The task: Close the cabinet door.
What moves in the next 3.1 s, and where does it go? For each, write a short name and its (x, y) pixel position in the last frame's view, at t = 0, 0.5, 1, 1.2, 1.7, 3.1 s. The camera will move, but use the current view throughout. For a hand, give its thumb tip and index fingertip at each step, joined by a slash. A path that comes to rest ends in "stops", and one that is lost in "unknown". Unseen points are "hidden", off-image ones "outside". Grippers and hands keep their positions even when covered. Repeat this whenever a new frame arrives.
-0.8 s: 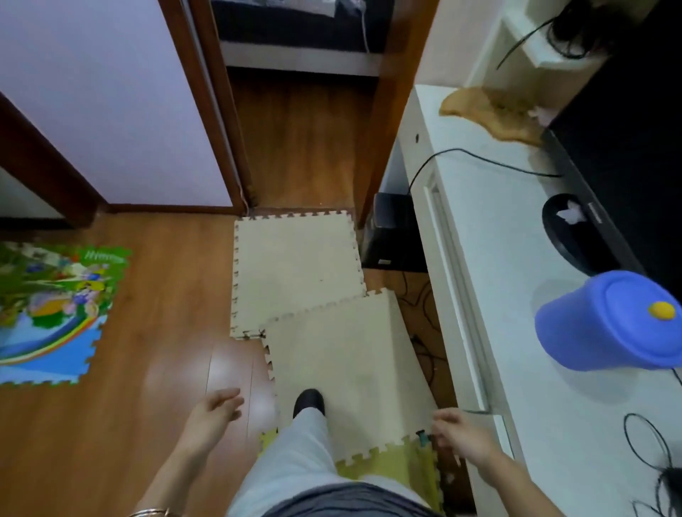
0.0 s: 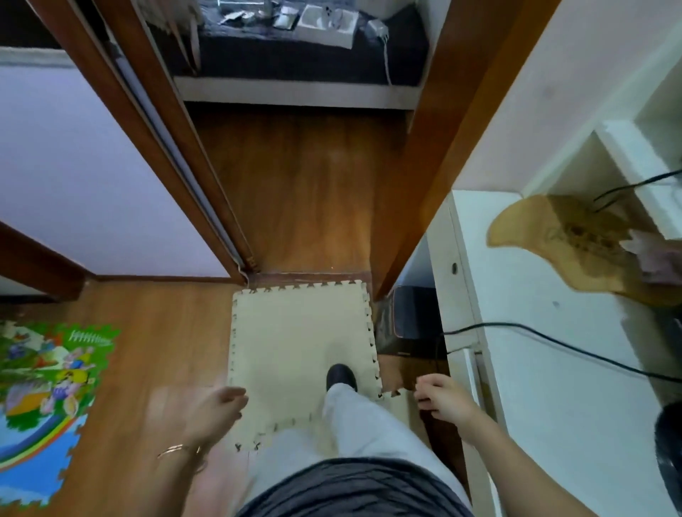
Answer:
right hand: (421, 386)/(414, 386) (413, 326)/(408, 325) (444, 266)/(443, 263) (610, 181)/(609, 176) unknown

